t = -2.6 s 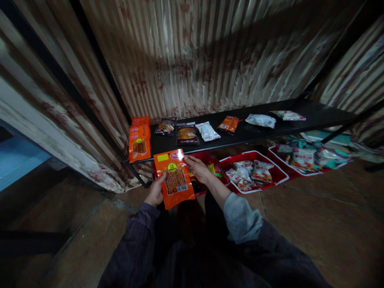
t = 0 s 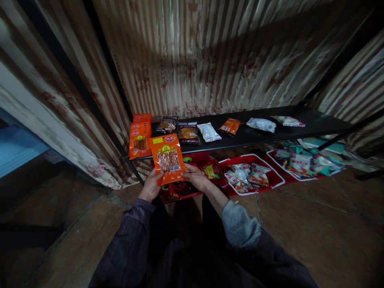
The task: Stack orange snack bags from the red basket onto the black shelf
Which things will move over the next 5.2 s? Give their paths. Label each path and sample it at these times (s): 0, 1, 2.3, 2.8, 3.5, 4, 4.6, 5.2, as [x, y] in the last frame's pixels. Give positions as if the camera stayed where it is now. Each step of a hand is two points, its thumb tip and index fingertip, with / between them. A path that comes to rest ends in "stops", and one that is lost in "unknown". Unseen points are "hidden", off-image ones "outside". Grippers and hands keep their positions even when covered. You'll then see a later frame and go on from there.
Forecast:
orange snack bag: [168, 158] [163, 160] [156, 152] [155, 150] [159, 149] [163, 149] [167, 149] [171, 148]
left hand: [165, 172]/[163, 165] [160, 174]/[159, 167] [153, 162]/[153, 158] [150, 161]/[151, 156] [154, 159]/[153, 154] [160, 161]/[158, 155] [169, 163]/[167, 154] [180, 170]/[177, 158]
right hand: [180, 175]/[178, 167] [175, 167]/[173, 166] [165, 158]/[165, 156] [163, 155]/[164, 154] [168, 154]/[169, 150] [176, 157]/[172, 148] [171, 155]/[169, 146] [177, 154]/[175, 154]

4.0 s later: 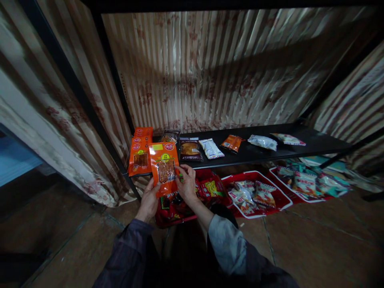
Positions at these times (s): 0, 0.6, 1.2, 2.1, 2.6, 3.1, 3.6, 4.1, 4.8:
orange snack bag: [165, 168] [170, 169] [174, 167] [164, 171] [160, 172] [151, 163] [141, 156] stops
left hand: [162, 182]/[160, 174] [172, 184]/[170, 174] [184, 194]/[181, 179] [158, 182]/[158, 179] [154, 181]/[154, 179] [143, 172]/[141, 167] [138, 168]/[134, 161] [141, 170]/[137, 162] [142, 167]/[138, 159]
right hand: [179, 177]/[174, 166] [175, 177]/[172, 165] [180, 174]/[178, 173] [171, 171]/[170, 171] [166, 175]/[166, 173] [155, 164]/[156, 164] [147, 156]/[146, 155] [146, 157]/[145, 158] [148, 159]/[149, 157]

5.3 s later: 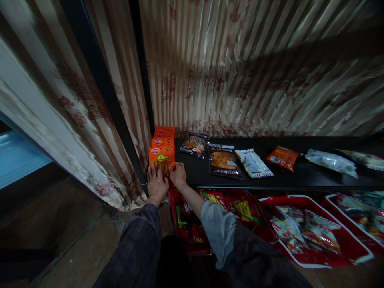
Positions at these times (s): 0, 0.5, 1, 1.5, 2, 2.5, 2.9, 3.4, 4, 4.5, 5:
left hand: [164, 177]/[159, 165] [164, 176]/[160, 164] [164, 175]/[160, 163] [164, 175]/[161, 164] [164, 174]/[161, 165] [164, 175]/[161, 164] [165, 174]/[161, 164] [166, 175]/[163, 166] [165, 185]/[161, 174] [162, 181]/[161, 173] [162, 169]/[156, 162]
right hand: [172, 168]/[172, 164] [172, 167]/[173, 164] [172, 166]/[173, 163] [173, 167]/[176, 157] [154, 156]/[153, 150] [153, 154]/[154, 148] [186, 195]/[179, 186] [232, 246]/[223, 234] [195, 219]/[187, 207] [168, 170]/[171, 159] [169, 170]/[172, 160]

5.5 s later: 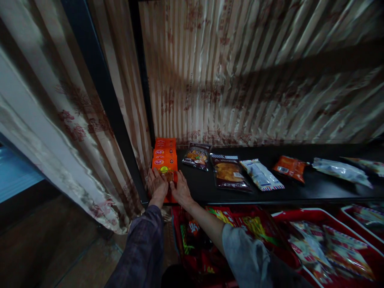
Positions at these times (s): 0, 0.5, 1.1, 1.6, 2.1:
right hand: [172, 183]/[176, 172] [172, 170]/[176, 165] [173, 163]/[177, 158] [173, 164]/[176, 159] [167, 173]/[171, 160]

